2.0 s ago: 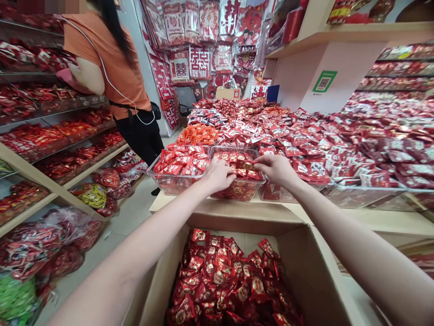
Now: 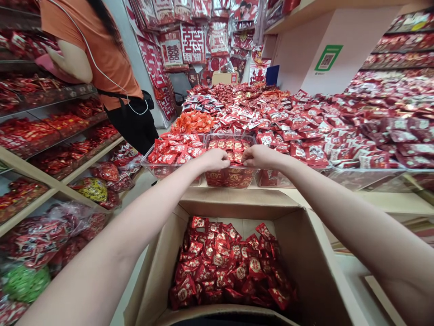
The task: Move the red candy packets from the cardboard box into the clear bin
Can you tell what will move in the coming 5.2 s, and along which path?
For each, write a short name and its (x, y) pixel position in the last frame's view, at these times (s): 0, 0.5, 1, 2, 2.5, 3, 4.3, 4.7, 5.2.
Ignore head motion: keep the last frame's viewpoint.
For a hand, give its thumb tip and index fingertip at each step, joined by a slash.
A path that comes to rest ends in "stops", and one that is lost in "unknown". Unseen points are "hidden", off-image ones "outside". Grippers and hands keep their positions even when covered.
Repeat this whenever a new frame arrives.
red candy packet: hidden hidden hidden (240, 233) (228, 232) (240, 201) (243, 162) (245, 159) hidden
left hand: (228, 163)/(224, 168) (228, 160)/(227, 162) (220, 281)/(226, 257) (237, 234)/(235, 228) (232, 224)/(236, 212) (241, 208)/(247, 183) (236, 163)/(229, 172) (234, 170)/(240, 165) (228, 262)/(224, 242)
right hand: (248, 164)/(244, 165) (283, 174)/(283, 175) (249, 279)/(242, 270) (245, 232)/(247, 229) (241, 245)/(237, 244) (246, 203)/(236, 198) (258, 163)/(252, 161) (261, 162)/(255, 158) (230, 273)/(225, 236)

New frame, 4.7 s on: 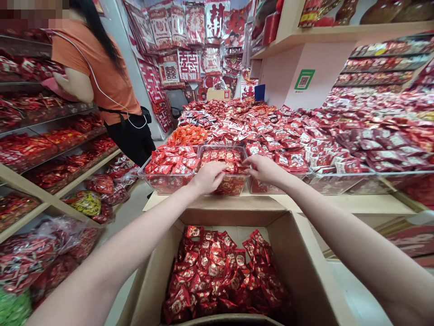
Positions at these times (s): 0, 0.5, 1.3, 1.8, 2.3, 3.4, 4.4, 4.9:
red candy packet: hidden hidden (222, 236) (222, 236) (221, 152) hidden hidden hidden
red candy packet: hidden hidden hidden hidden hidden hidden (220, 239) (215, 229)
left hand: (224, 179)/(230, 175) (223, 271)/(219, 252) (220, 229)/(220, 229) (223, 233)/(218, 232) (211, 228)/(212, 223) (210, 296)/(216, 274) (218, 239)/(216, 235) (218, 231)/(220, 228)
right hand: (248, 171)/(244, 168) (225, 283)/(221, 245) (223, 237)/(224, 226) (227, 226)/(227, 224) (222, 146)/(223, 151) (208, 193)/(209, 195) (221, 251)/(221, 247) (220, 239)/(219, 243)

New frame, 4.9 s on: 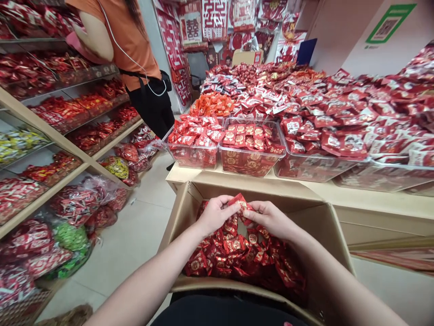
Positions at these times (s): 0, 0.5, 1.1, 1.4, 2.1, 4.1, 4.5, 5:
red candy packet: (238, 204) (232, 217) (235, 216) (237, 216) (243, 199) (232, 214) (235, 203) (232, 206)
left hand: (241, 206)/(243, 203) (233, 221)/(234, 215) (218, 223)/(218, 215) (235, 210)/(234, 209) (244, 212)/(243, 199) (226, 212)/(238, 203) (227, 198)/(237, 192) (230, 197)/(238, 204)
right hand: (244, 214)/(240, 218) (247, 232)/(246, 229) (232, 263)/(233, 245) (233, 227)/(233, 222) (248, 198)/(241, 196) unknown

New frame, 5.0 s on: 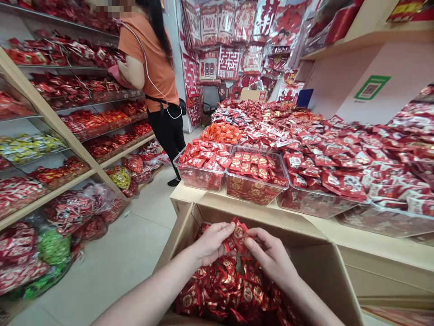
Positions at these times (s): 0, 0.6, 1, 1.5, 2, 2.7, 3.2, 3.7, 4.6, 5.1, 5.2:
red candy packet: (238, 234) (254, 224) (247, 232) (263, 169) hidden hidden hidden hidden hidden hidden hidden
red candy packet: hidden (236, 249) (235, 238) (235, 227) (240, 239) (233, 227) (245, 227) (239, 221) (238, 222) (239, 219) (237, 222)
left hand: (236, 223)/(243, 232) (243, 233)/(244, 241) (242, 228)/(247, 234) (231, 216)/(236, 228) (239, 241)/(244, 250) (233, 230)/(232, 219) (238, 222)/(239, 219) (240, 222)/(239, 222) (239, 223)/(231, 209) (232, 213)/(233, 207) (234, 216)/(231, 205)
right hand: (249, 238)/(244, 240) (255, 230)/(249, 227) (255, 230)/(253, 226) (264, 175)/(267, 179) unknown

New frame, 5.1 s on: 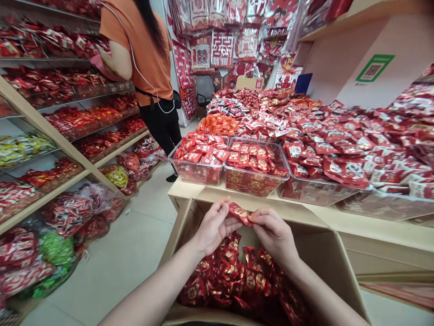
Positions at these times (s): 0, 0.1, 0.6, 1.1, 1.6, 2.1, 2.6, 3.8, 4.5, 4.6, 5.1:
red candy packet: (239, 214) (237, 217) (237, 215) (250, 196) (254, 143) hidden hidden hidden hidden hidden hidden
left hand: (231, 209)/(232, 202) (234, 212)/(231, 200) (240, 219)/(233, 203) (231, 212)/(229, 203) (237, 229)/(238, 224) (240, 239)/(244, 238) (241, 246)/(246, 245) (240, 297)/(229, 282) (234, 230)/(229, 235) (235, 223)/(230, 230) (231, 227)/(222, 230)
right hand: (253, 225)/(249, 223) (254, 227)/(246, 224) (246, 225)/(248, 225) (258, 198)/(256, 200) (249, 147)/(251, 149) stops

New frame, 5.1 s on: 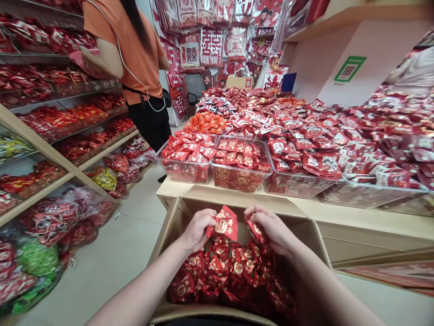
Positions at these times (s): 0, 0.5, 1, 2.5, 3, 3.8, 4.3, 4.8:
red candy packet: (224, 224) (226, 232) (220, 247) (225, 241) (225, 236) (216, 234) (216, 236) hidden
red candy packet: (256, 230) (234, 216) (230, 227) (221, 211) (222, 208) (216, 209) (219, 214) (224, 217)
red candy packet: hidden hidden hidden (236, 216) (235, 216) (230, 222) (245, 159) hidden
left hand: (216, 223)/(207, 226) (220, 225)/(216, 226) (229, 214)/(235, 223) (235, 216)/(232, 213) (232, 211)/(232, 210) (229, 212)/(225, 211) (218, 204)/(221, 211) (228, 212)/(231, 219)
right hand: (247, 215)/(247, 215) (241, 214)/(236, 222) (239, 217)/(237, 227) (241, 222)/(236, 219) (241, 222)/(238, 219) (239, 236)/(230, 216) (251, 171)/(246, 169) (243, 148)/(242, 150)

